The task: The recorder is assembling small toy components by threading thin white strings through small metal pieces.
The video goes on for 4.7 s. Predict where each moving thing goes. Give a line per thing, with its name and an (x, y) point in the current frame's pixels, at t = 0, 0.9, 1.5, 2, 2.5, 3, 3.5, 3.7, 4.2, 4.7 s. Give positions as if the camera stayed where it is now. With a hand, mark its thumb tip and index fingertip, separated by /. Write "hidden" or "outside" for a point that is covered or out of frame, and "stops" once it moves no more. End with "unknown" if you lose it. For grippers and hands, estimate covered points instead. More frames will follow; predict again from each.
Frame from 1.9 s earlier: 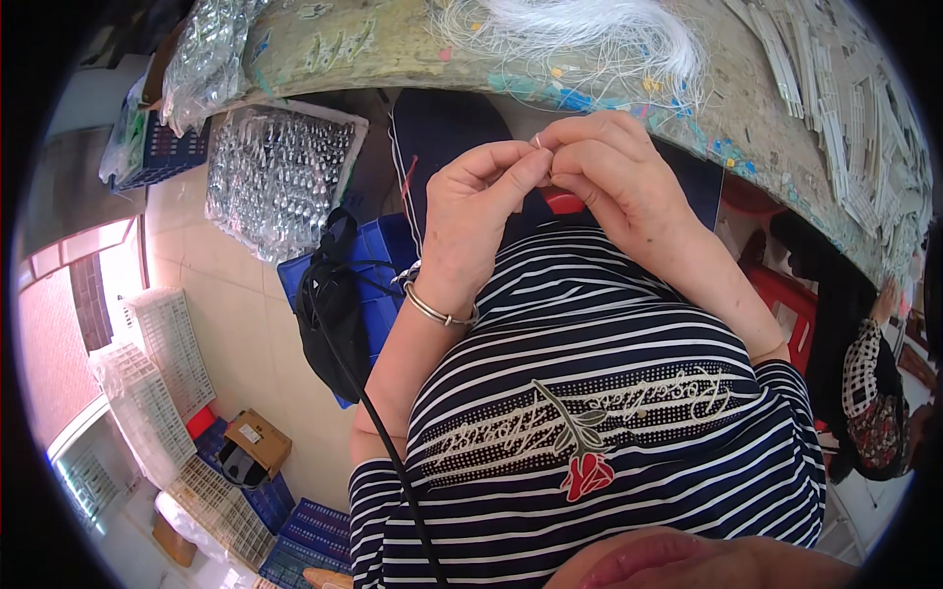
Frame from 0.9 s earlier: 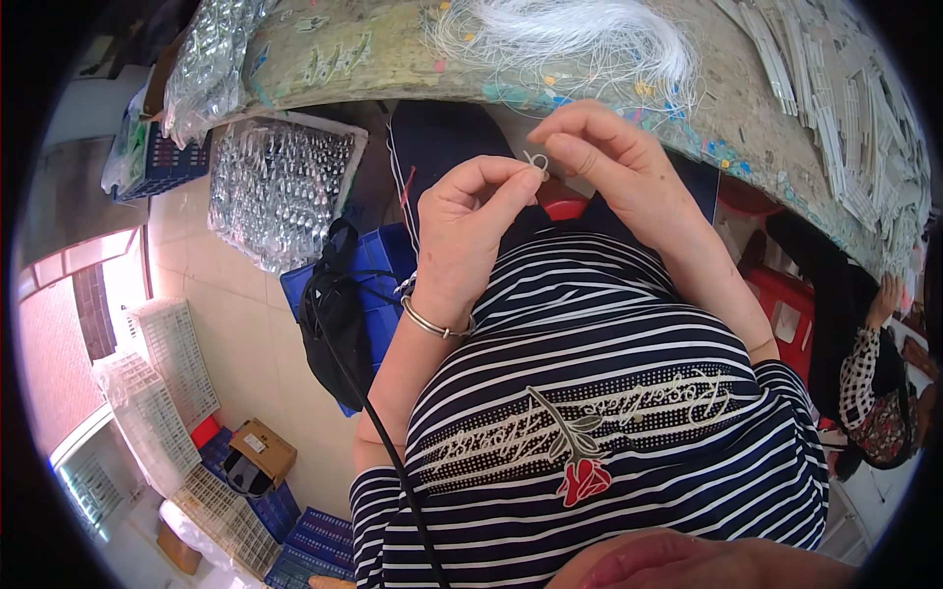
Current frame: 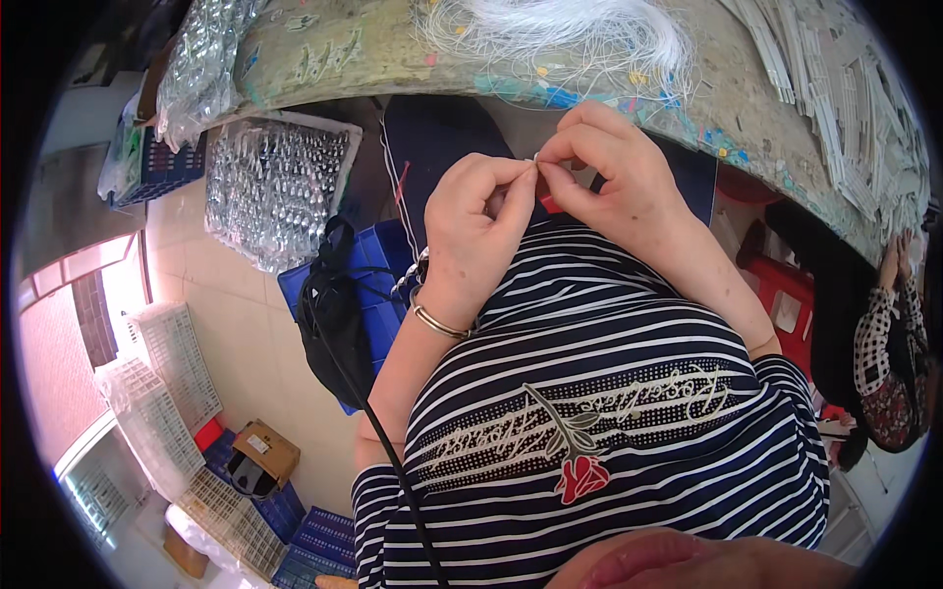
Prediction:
twisted silver metal strip: (411, 271) (405, 285) (401, 291) (389, 288) (377, 298) (540, 174) (371, 44) (335, 14) (349, 7) (337, 17)
thin white string: (535, 159) (532, 163) (536, 172) (545, 167) (597, 141) (641, 100) hidden hidden hidden hidden
left hand: (525, 179)/(525, 171) (529, 182)/(529, 176) (529, 187)/(528, 178) (530, 181)/(532, 173) (520, 198)/(525, 191) (500, 236)/(504, 212) (370, 109)/(368, 98) (330, 72)/(325, 61) (336, 51)/(331, 27) (404, 31)/(387, 2)
right hand: (554, 167)/(553, 158) (546, 165)/(541, 162) (541, 166)/(539, 168) (550, 156)/(549, 161) (703, 55)/(699, 66) (718, 41)/(708, 52) (676, 22)/(654, 18) (675, 15)/(660, 10) outside outside

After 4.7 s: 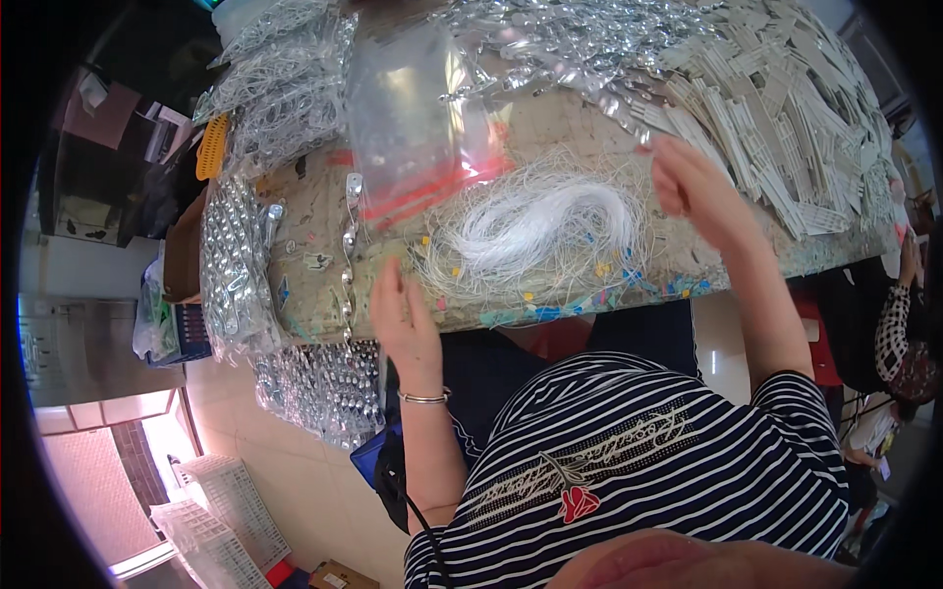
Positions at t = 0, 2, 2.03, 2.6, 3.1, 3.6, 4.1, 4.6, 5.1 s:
twisted silver metal strip: (607, 103) (505, 336) (503, 335) (501, 333) (492, 325) (581, 305) (469, 328) (512, 319) (493, 326)
thin white string: hidden hidden hidden (536, 313) (621, 264) (619, 317) (676, 223) (548, 327) (537, 326)
left hand: (413, 283)/(391, 257) (520, 353)/(523, 326) (521, 350)/(519, 321) (533, 343)/(535, 330) (521, 335)/(519, 314) (603, 330)/(602, 287) (506, 334)/(506, 325) (537, 333)/(536, 327) (525, 338)/(525, 336)
right hand: (658, 146)/(636, 157) (652, 80)/(653, 89) (642, 97)/(643, 105) (540, 276)/(540, 278) (621, 203)/(613, 206) (649, 281)/(647, 279) (705, 182)/(694, 177) (556, 341)/(535, 318) (559, 322)/(552, 315)

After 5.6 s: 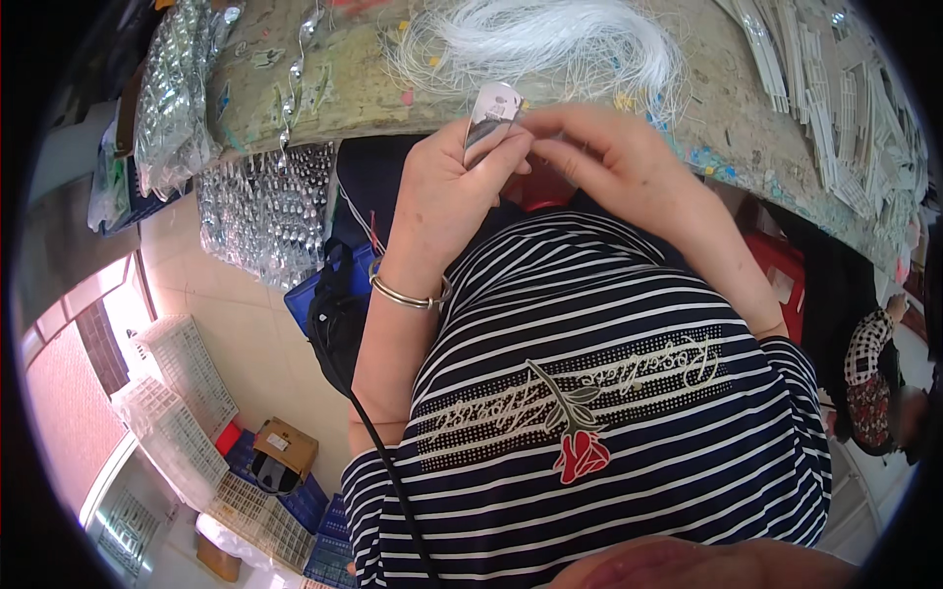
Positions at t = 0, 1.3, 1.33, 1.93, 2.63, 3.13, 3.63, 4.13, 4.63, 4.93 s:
twisted silver metal strip: (491, 119) (497, 130) (497, 130) (508, 135) hidden hidden hidden (472, 188) (458, 179) (376, 253)
thin white string: (523, 130) (530, 119) (530, 120) (520, 130) (513, 150) (502, 154) (509, 162) (508, 166) (524, 152) (522, 154)
left hand: (526, 142)/(523, 142) (500, 164)/(498, 121) (500, 164)/(498, 121) (513, 172)/(507, 123) (514, 192)/(518, 143) (501, 178)/(506, 147) (508, 177)/(509, 161) (462, 181)/(464, 170) (452, 155)/(458, 148) (496, 160)/(503, 159)
right hand: (553, 147)/(532, 120) (558, 132)/(556, 136) (558, 132)/(556, 136) (540, 141)/(540, 147) (529, 153)/(524, 142) (513, 145)/(501, 151) (510, 151)/(499, 154) (551, 154)/(541, 150) (591, 138)/(582, 132) (556, 144)/(553, 138)

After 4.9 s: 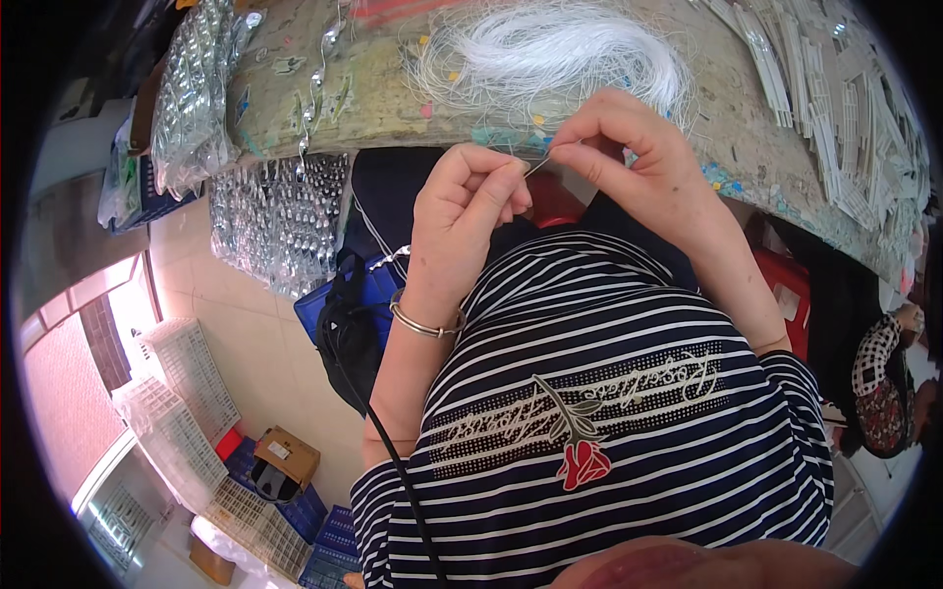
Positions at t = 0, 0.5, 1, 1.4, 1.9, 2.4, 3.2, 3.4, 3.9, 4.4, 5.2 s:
thin white string: (536, 165) (552, 162) (552, 165) (541, 157) (543, 156) (542, 157) (550, 180) (549, 185) (549, 168) (547, 175) (511, 161)
left hand: (512, 170)/(517, 170) (517, 169)/(524, 168) (528, 183)/(532, 180) (531, 168)/(542, 163) (532, 175)/(540, 172) (528, 184)/(533, 175) (542, 196)/(546, 190) (543, 197)/(545, 191) (535, 182)/(544, 168) (514, 195)/(511, 184) (512, 179)/(520, 171)
right hand: (569, 156)/(567, 150) (589, 141)/(587, 139) (584, 139)/(584, 138) (563, 157)/(562, 157) (584, 126)/(564, 124) (571, 152)/(551, 156) (559, 167)/(553, 169) (555, 175)/(549, 176) (561, 156)/(552, 159) (584, 156)/(582, 164) (542, 191)/(533, 183)

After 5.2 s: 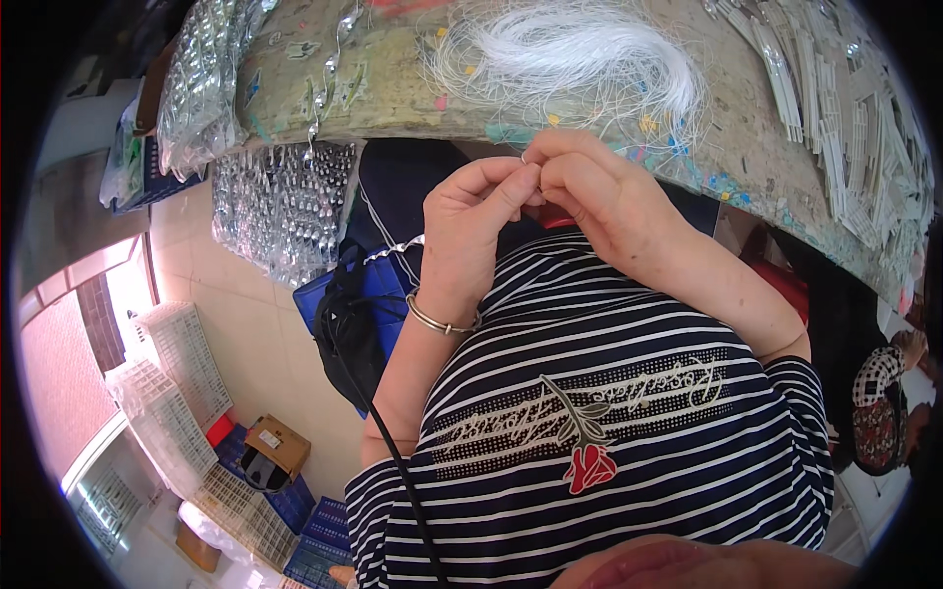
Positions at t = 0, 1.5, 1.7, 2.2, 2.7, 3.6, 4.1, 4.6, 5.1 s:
twisted silver metal strip: (401, 247) (413, 246) (414, 247) (410, 248) (403, 249) (397, 251) (387, 258) (503, 226) (374, 129)
thin white string: (526, 158) (532, 170) (536, 168) (539, 172) (535, 171) (544, 180) (564, 198) (600, 163) hidden
left hand: (526, 176)/(534, 168) (534, 188)/(536, 177) (537, 190)/(538, 182) (532, 186)/(537, 180) (531, 184)/(530, 175) (532, 194)/(533, 186) (532, 219)/(535, 213) (507, 246)/(510, 218) (389, 194)/(391, 185)
right hand: (556, 189)/(548, 180) (561, 184)/(557, 171) (562, 185)/(559, 171) (558, 179)/(559, 172) (555, 178)/(542, 174) (563, 135)/(558, 151) (594, 140)/(594, 152) (707, 63)/(701, 75) (644, 68)/(627, 72)

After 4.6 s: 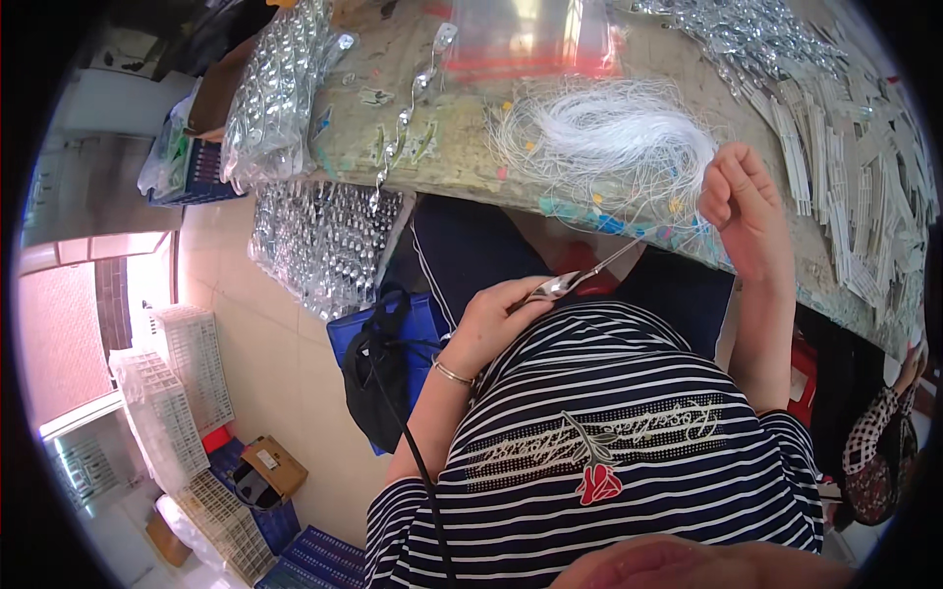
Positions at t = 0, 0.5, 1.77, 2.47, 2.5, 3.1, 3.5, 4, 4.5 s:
twisted silver metal strip: (551, 289) (453, 190) (448, 76) stops
twisted silver metal strip: hidden hidden hidden (773, 106) (776, 109) (812, 122) (538, 198) (421, 134) (495, 232)
left hand: (546, 307)/(551, 283) (446, 248)/(448, 240) (429, 234)/(439, 214) (476, 252)/(490, 239) (477, 253)/(490, 240) (494, 254)/(509, 237) (456, 158)/(435, 123) (437, 161)/(439, 134) (497, 257)/(503, 241)
right hand: (729, 157)/(724, 168) (678, 158)/(664, 162) (709, 38)/(704, 50) (788, 155)/(776, 161) (793, 161)/(782, 167) (844, 197)/(829, 182) (670, 263)/(647, 270) (647, 240)/(640, 226) (605, 236)/(588, 218)

